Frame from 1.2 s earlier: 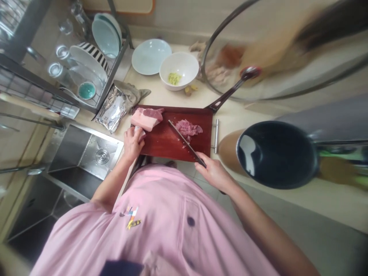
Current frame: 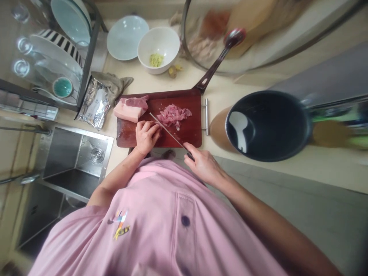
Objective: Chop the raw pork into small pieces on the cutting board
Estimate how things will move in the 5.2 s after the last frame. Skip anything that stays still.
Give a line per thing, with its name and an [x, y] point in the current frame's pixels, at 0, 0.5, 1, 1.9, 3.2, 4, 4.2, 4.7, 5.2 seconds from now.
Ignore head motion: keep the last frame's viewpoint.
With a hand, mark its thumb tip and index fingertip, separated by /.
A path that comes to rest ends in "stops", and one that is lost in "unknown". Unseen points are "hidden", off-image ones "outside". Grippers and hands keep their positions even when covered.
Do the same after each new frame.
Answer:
steel cleaver with dark handle: [170, 134] [170, 139] [162, 132] [171, 138] [171, 137] [167, 134] [174, 123] [167, 127] [167, 132]
left hand: [159, 131]/[160, 127] [159, 130]/[158, 129] [159, 130]/[158, 129] [158, 129]/[157, 128] [158, 129]/[156, 129] [157, 129]/[155, 128] [159, 134]/[153, 125] [156, 128]/[154, 123] [157, 125]/[155, 125]
right hand: [186, 155]/[182, 145] [187, 159]/[182, 150] [183, 153]/[178, 145] [188, 157]/[182, 150] [191, 158]/[183, 151] [183, 150]/[177, 144] [185, 142]/[180, 140] [184, 147]/[179, 138] [183, 151]/[178, 145]

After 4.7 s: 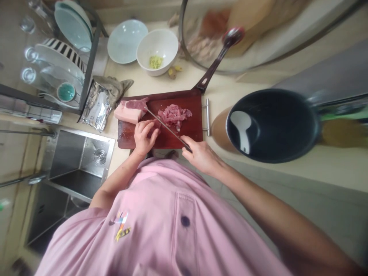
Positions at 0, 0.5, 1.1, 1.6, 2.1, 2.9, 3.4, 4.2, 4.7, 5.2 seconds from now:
steel cleaver with dark handle: [167, 128] [167, 134] [167, 129] [166, 133] [157, 127] [170, 136] [161, 128] [165, 135] [173, 123] [172, 129]
small chunk of raw pork: [151, 133] [152, 131] [152, 131] [151, 131] [150, 131] [150, 132] [150, 131] [149, 135] [129, 136] [129, 137]
left hand: [156, 130]/[154, 124] [157, 126]/[155, 127] [155, 127]/[155, 126] [155, 127]/[155, 127] [154, 127]/[155, 126] [154, 128]/[153, 128] [154, 129]/[154, 128] [154, 131]/[154, 129] [143, 137]/[141, 131] [159, 128]/[159, 129]
right hand: [185, 148]/[179, 139] [184, 152]/[178, 146] [181, 147]/[176, 142] [183, 153]/[178, 148] [177, 148]/[172, 144] [186, 155]/[180, 151] [178, 148]/[175, 148] [180, 151]/[174, 147] [188, 146]/[183, 140] [187, 150]/[183, 141]

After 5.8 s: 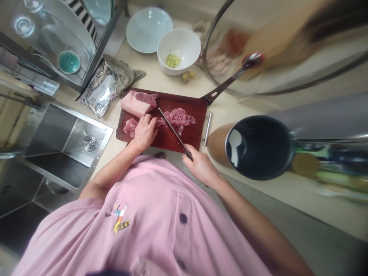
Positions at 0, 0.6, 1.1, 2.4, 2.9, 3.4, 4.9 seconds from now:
steel cleaver with dark handle: [174, 133] [169, 135] [168, 137] [170, 139] [174, 131] [180, 130] [176, 133]
small chunk of raw pork: [131, 127] [131, 127] [131, 127] [131, 127] [131, 127] [131, 127] [159, 130]
left hand: [156, 126]/[157, 124] [157, 126]/[159, 129] [156, 127]/[158, 129] [152, 129]/[153, 130] [151, 115]/[151, 109] [146, 105]/[142, 95] [162, 127]/[162, 125]
right hand: [185, 156]/[182, 145] [183, 155]/[178, 146] [182, 156]/[179, 147] [180, 157]/[176, 152] [184, 154]/[179, 148] stops

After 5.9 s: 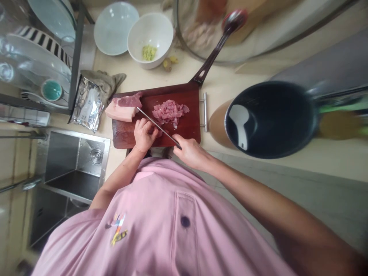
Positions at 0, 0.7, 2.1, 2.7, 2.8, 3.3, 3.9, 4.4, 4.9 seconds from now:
steel cleaver with dark handle: [159, 127] [164, 126] [159, 130] [165, 134] [166, 136] [165, 136] [158, 131] [157, 131] [163, 137]
left hand: [158, 126]/[154, 129] [153, 127]/[152, 127] [154, 127]/[152, 129] [152, 127]/[151, 127] [152, 127]/[150, 128] [150, 128]/[149, 128] [150, 128]/[149, 128] [149, 128]/[149, 128] [148, 127]/[146, 129]
right hand: [181, 150]/[175, 145] [181, 147]/[176, 142] [176, 149]/[171, 145] [184, 156]/[178, 149] [187, 158]/[180, 152] [179, 154]/[173, 150] [175, 150]/[170, 146] [178, 150]/[173, 145] [184, 158]/[178, 152]

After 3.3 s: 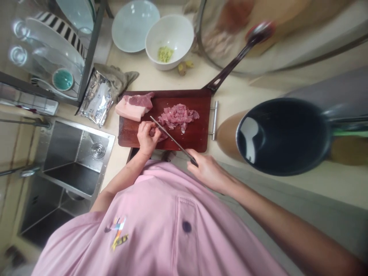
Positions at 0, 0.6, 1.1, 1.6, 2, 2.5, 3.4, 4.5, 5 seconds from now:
steel cleaver with dark handle: [171, 138] [165, 132] [163, 132] [169, 138] [165, 134] [166, 132] [175, 130] [196, 120] [198, 119]
small chunk of raw pork: [153, 133] [154, 132] [152, 132] [151, 132] [151, 132] [152, 130] [154, 135] [128, 133] [128, 133]
left hand: [157, 128]/[156, 128] [157, 127]/[156, 128] [156, 127]/[155, 127] [155, 127]/[153, 128] [154, 128]/[153, 129] [154, 128]/[153, 128] [164, 137]/[162, 132] [161, 119]/[165, 117] [167, 128]/[172, 126]
right hand: [184, 157]/[178, 152] [180, 153]/[175, 148] [183, 153]/[178, 148] [189, 162]/[183, 156] [182, 157]/[176, 153] [181, 155]/[176, 153] [184, 152]/[185, 150] [200, 148]/[210, 147] [202, 149]/[210, 147]

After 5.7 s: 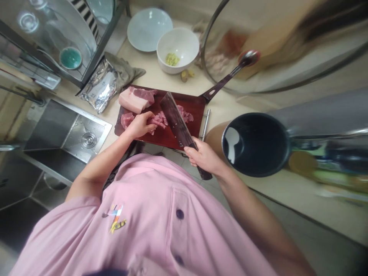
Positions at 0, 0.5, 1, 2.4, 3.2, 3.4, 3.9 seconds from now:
steel cleaver with dark handle: [178, 125] [174, 126] [168, 134] [167, 133] [161, 132] [166, 136] [165, 135]
bunch of raw pork strips: [156, 121] [159, 122] [155, 122] [154, 123] [150, 125] stops
left hand: [155, 127]/[156, 122] [156, 126]/[158, 124] [157, 124]/[158, 123] [153, 127]/[154, 125] [154, 127]/[153, 128] stops
right hand: [184, 148]/[186, 147] [182, 147]/[178, 142] [180, 156]/[178, 146] [180, 155]/[177, 146] [175, 152]/[172, 146] [176, 153]/[173, 147] [179, 156]/[174, 149]

